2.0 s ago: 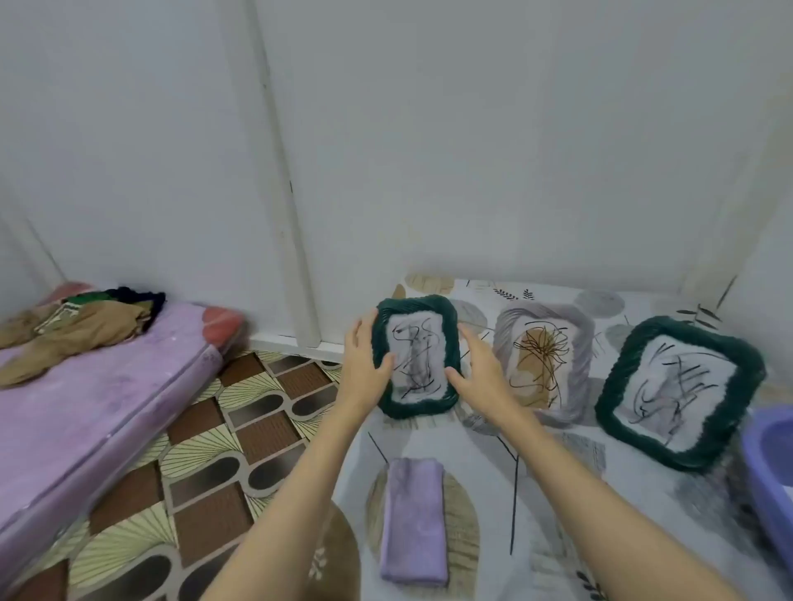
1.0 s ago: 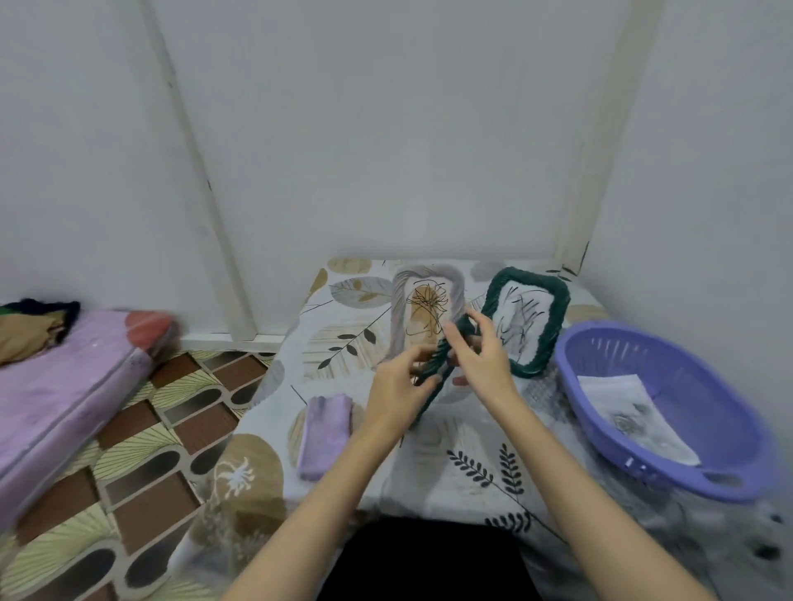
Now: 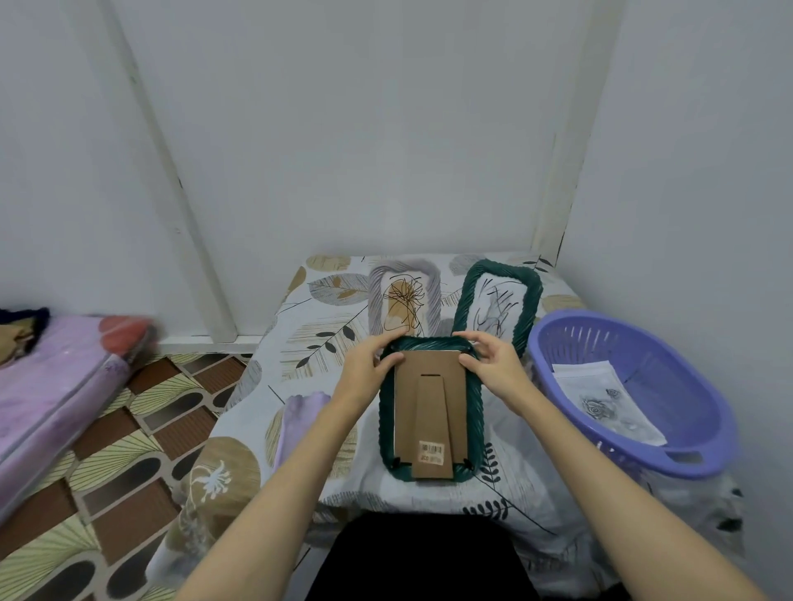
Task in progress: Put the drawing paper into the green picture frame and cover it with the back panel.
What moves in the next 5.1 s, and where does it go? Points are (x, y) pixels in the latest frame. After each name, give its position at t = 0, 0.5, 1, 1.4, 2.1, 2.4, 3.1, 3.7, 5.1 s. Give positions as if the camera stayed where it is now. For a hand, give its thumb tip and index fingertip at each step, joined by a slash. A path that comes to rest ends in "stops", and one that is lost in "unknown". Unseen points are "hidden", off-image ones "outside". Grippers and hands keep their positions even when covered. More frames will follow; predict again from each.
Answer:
green woven picture frame: (430, 409) (423, 410) (421, 424) (419, 423) (421, 424) (428, 426) (430, 426) (430, 426) (465, 427)
brown cardboard back panel: (430, 410) (424, 409) (419, 421) (418, 419) (419, 422) (426, 423) (429, 414) (431, 414) (371, 425)
left hand: (402, 352)/(407, 327) (394, 344)/(396, 338) (399, 394)/(380, 366) (412, 449)/(401, 430) (399, 483)/(397, 461) (409, 485)/(406, 463) (428, 455)/(415, 434) (431, 458)/(397, 397) (390, 445)/(380, 401)
right hand: (460, 358)/(453, 335) (444, 353)/(443, 337) (440, 400)/(449, 366) (444, 490)/(446, 441) (459, 471)/(453, 454) (467, 475)/(461, 461) (440, 451)/(449, 439) (441, 463)/(449, 442) (492, 436)/(495, 422)

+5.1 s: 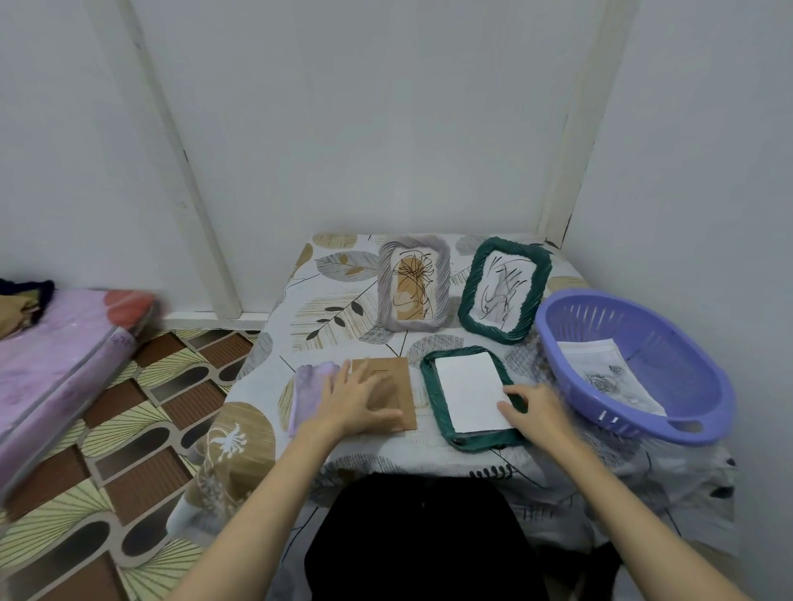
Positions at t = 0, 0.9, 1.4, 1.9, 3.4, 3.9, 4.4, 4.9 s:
green woven picture frame: (472, 398) (443, 401) stops
brown cardboard back panel: (382, 394) (365, 394) stops
drawing paper with gray sketch: (471, 392) (442, 391) (461, 355) (527, 383) (552, 393) stops
drawing paper with gray rose sketch: (607, 378) (607, 378) (607, 378) (607, 378) (600, 366) (558, 328) (448, 361) (441, 386)
left hand: (401, 412)/(390, 372) (410, 405)/(391, 376) (448, 376)/(438, 340) (509, 397)/(501, 355) (582, 369)/(564, 333) (519, 314)/(522, 295) (420, 368)/(420, 347) (417, 405)/(414, 381)
right hand: (498, 406)/(501, 394) (461, 404)/(473, 405) (491, 361)/(493, 359) (585, 363)/(571, 335) (650, 376)/(648, 376) (518, 381)/(520, 351) (472, 384)/(468, 355) (464, 415)/(459, 379)

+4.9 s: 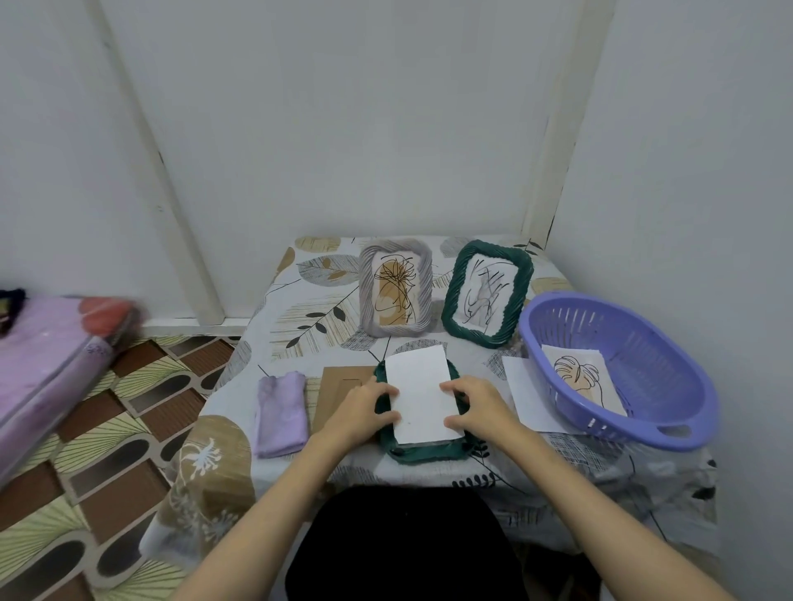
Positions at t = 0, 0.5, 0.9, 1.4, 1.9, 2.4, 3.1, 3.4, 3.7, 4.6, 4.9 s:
brown cardboard back panel: (344, 399) (344, 399) (344, 399) (350, 404) (341, 366) (399, 359) (424, 396) (427, 396) (426, 399) stops
left hand: (399, 413)/(396, 389) (405, 433)/(397, 396) (403, 436)/(396, 397) (363, 406)/(333, 403) (355, 373)/(323, 360) (407, 359)/(386, 348) (402, 413)/(391, 379) (401, 412)/(393, 375) (399, 417)/(392, 380) (399, 422)/(389, 382) (397, 419)/(395, 390)
right hand: (447, 423)/(442, 386) (443, 424)/(446, 399) (433, 420)/(431, 392) (434, 420)/(432, 392) (434, 421)/(432, 392) (443, 360)/(443, 342) (443, 402)/(451, 359) (445, 401)/(450, 360) (445, 404)/(453, 363) (453, 413)/(449, 377) (450, 415)/(450, 389)

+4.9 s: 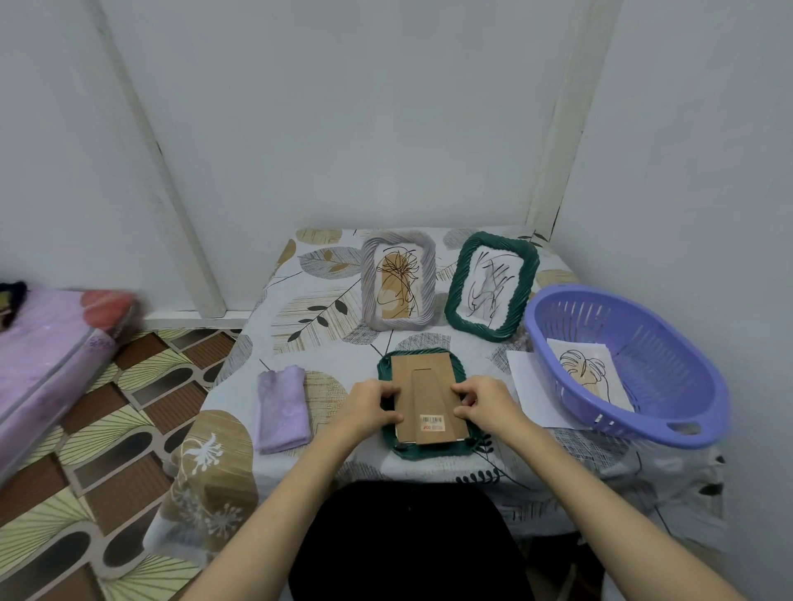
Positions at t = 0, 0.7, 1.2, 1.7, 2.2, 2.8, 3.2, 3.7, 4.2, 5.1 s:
left hand: (400, 414)/(398, 385) (402, 411)/(398, 390) (402, 408)/(396, 375) (402, 408)/(395, 376) (396, 380)/(389, 366) (396, 376)/(392, 363) (395, 378)/(389, 363) (410, 399)/(396, 365) (424, 422)/(412, 380) (403, 445)/(404, 416)
right hand: (454, 410)/(454, 383) (455, 408)/(452, 390) (452, 411)/(447, 392) (439, 365)/(441, 342) (438, 373)/(445, 342) (439, 373)/(443, 346) (439, 372)/(441, 357) (454, 390)/(450, 362) (457, 443)/(452, 421) (437, 439)/(432, 410)

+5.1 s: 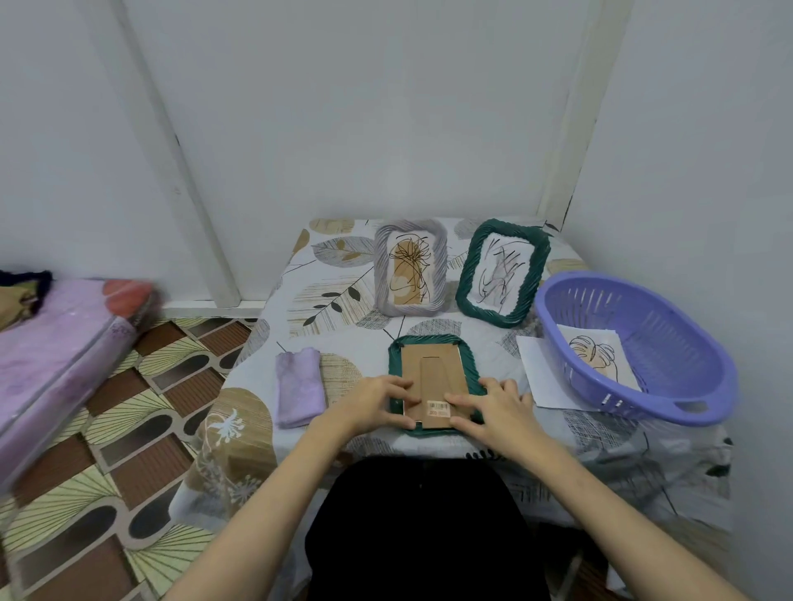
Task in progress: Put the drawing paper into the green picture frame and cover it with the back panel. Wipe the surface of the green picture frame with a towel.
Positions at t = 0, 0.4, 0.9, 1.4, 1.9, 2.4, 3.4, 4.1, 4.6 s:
green woven picture frame: (435, 384) (435, 384) (435, 384) (435, 383) (471, 354) (418, 384) (415, 390) stops
folded lilac towel: (300, 387) (300, 387) (300, 387) (300, 387) (300, 387) (300, 387) (310, 386) (432, 395) (418, 369)
left hand: (415, 422)/(416, 396) (413, 417)/(416, 399) (414, 410)/(411, 382) (387, 346)/(394, 352) (404, 356)/(402, 357) (408, 401)/(372, 362) (312, 388)/(307, 369) (385, 374)/(385, 361) (385, 382)/(381, 357)
right hand: (448, 416)/(443, 390) (448, 418)/(443, 391) (457, 421)/(445, 393) (441, 399)/(444, 387) (475, 342)/(476, 302) (430, 408)/(459, 368) (433, 415)/(459, 375) (449, 389)/(440, 357) (411, 388)/(422, 367)

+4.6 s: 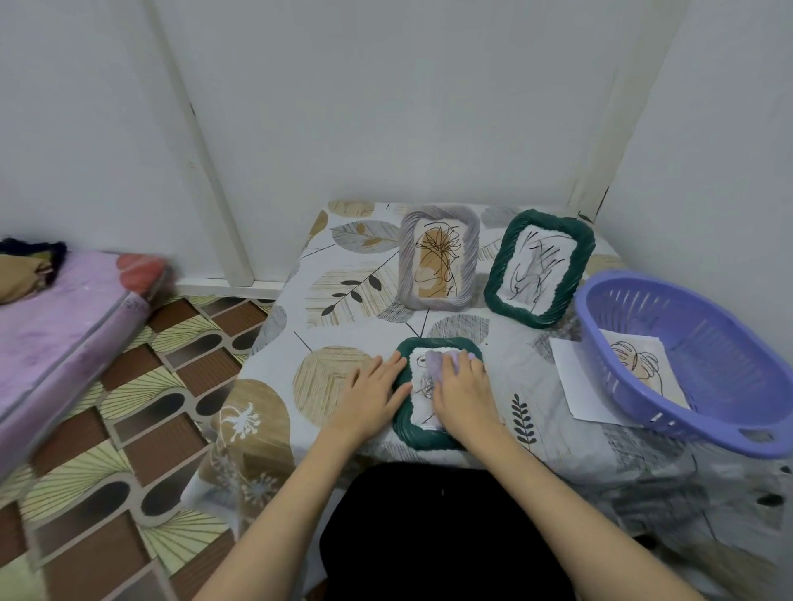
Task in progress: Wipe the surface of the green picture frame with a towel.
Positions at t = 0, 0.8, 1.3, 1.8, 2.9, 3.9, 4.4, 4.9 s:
folded lilac towel: (446, 371) (451, 377) (446, 367) (445, 355) (433, 372) (461, 395) (473, 412) (457, 382)
left hand: (409, 382)/(405, 355) (413, 385)/(406, 356) (418, 413)/(407, 355) (418, 413)/(407, 354) (418, 433)/(405, 355) stops
right hand: (437, 390)/(448, 367) (445, 388)/(441, 381) (447, 378)/(443, 371) (444, 363)/(443, 363) (427, 380)/(426, 379) (460, 407)/(459, 415) (477, 424)/(465, 425) (465, 415)/(455, 396)

